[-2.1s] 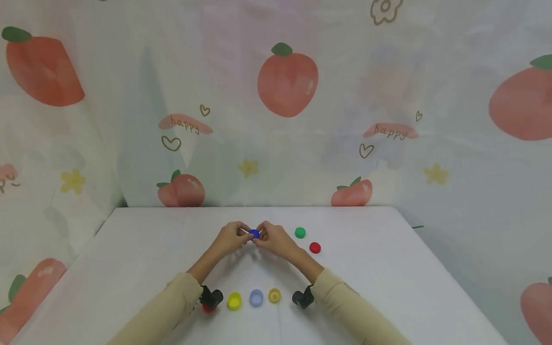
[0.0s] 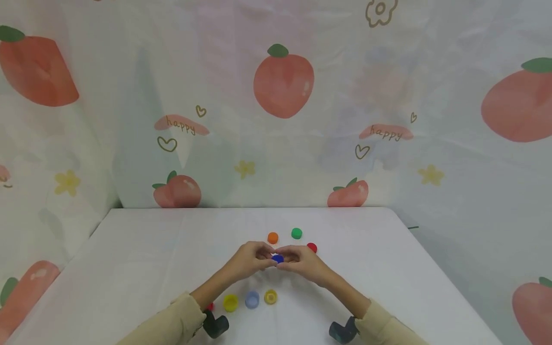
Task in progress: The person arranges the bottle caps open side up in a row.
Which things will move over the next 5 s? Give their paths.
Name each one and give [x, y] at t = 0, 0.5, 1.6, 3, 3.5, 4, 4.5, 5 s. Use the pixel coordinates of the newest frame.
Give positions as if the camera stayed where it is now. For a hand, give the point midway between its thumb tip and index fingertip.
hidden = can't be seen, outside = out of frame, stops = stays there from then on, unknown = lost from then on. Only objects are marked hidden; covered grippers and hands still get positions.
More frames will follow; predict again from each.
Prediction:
dark blue bottle cap: [278, 259] [286, 277] [286, 293] stops
left hand: [286, 257] [290, 269] [287, 279] [274, 256] [272, 241] [275, 236] [280, 236] [280, 237]
right hand: [287, 258] [295, 276] [295, 293] [290, 258] [291, 240] [285, 235] stops

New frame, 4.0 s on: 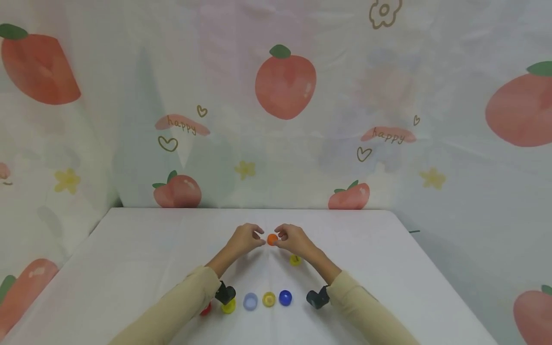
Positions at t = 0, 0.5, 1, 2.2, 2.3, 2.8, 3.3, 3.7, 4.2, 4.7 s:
orange bottle cap: [272, 240] [273, 239] [273, 238] [274, 237] [274, 236] [272, 245] [277, 255] [280, 261] [286, 270] [289, 278]
left hand: [275, 238] [280, 237] [280, 239] [281, 237] [281, 236] [281, 244] [285, 254] [288, 259] [294, 268] [298, 278]
right hand: [285, 237] [284, 238] [283, 241] [285, 240] [285, 240] [285, 245] [288, 255] [291, 259] [299, 270] [300, 277]

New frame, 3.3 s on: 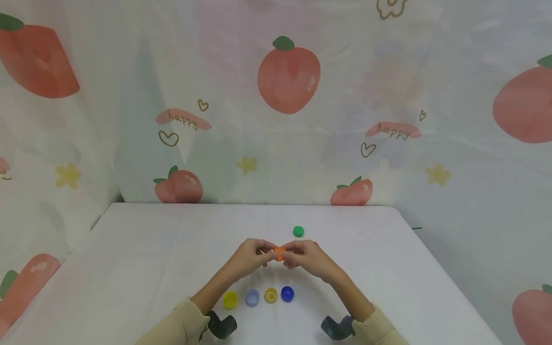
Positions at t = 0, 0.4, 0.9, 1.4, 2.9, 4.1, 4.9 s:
orange bottle cap: [279, 253] [282, 258] [289, 267] [292, 276] [303, 286] [305, 292] [306, 294]
left hand: [288, 251] [291, 257] [297, 265] [301, 276] [306, 286] [302, 282] [303, 259]
right hand: [290, 253] [294, 256] [301, 267] [302, 274] [312, 287] [312, 292] [321, 263]

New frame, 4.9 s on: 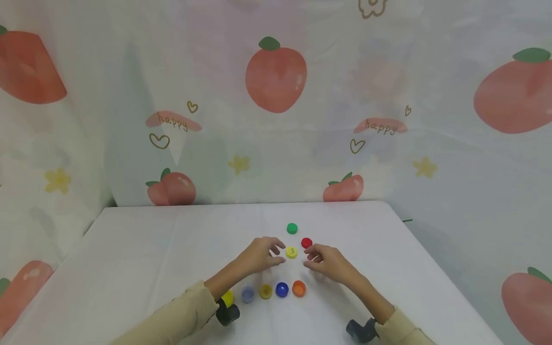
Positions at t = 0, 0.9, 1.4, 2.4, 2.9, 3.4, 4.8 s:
small yellow bottle cap: [292, 252] [292, 253] [292, 252] [293, 245] [295, 251] [295, 254] [309, 265]
left hand: [295, 255] [299, 249] [298, 252] [302, 244] [304, 248] [304, 255] [316, 265]
right hand: [313, 259] [305, 251] [303, 254] [304, 248] [306, 253] [306, 255] [318, 267]

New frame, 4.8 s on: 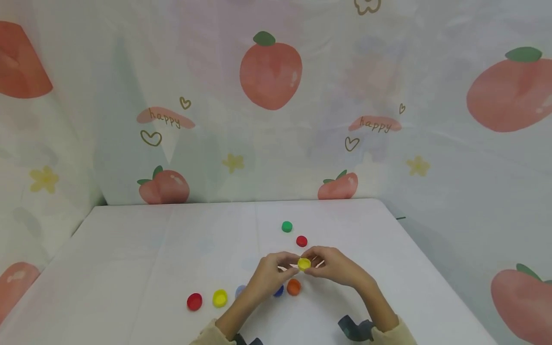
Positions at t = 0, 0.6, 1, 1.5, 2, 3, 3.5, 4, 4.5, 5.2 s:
small yellow bottle cap: [304, 264] [308, 272] [309, 279] [309, 284] stops
left hand: [310, 264] [316, 271] [316, 276] [317, 283] [319, 282] [291, 231] [291, 222] [294, 225] stops
right hand: [312, 265] [317, 274] [317, 279] [318, 285] [318, 286] [310, 238] [302, 226] [298, 226] stops

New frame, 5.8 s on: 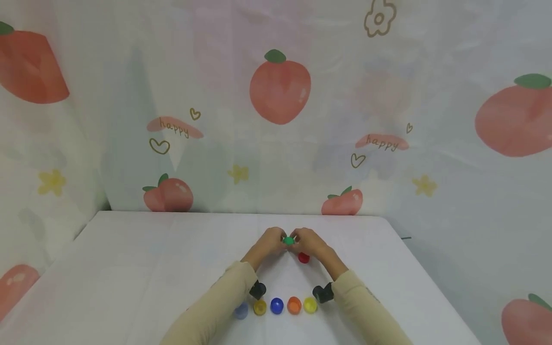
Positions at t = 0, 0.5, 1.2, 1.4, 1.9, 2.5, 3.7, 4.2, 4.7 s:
green bottle cap: [289, 241] [289, 239] [289, 244] [292, 249] [301, 257] [306, 264] [322, 286] [327, 302] [328, 306]
left hand: [296, 241] [295, 235] [297, 241] [300, 245] [311, 254] [313, 260] [326, 279] [322, 284] [316, 283]
right hand: [299, 243] [299, 240] [298, 246] [301, 249] [312, 258] [315, 264] [330, 285] [337, 301] [337, 304]

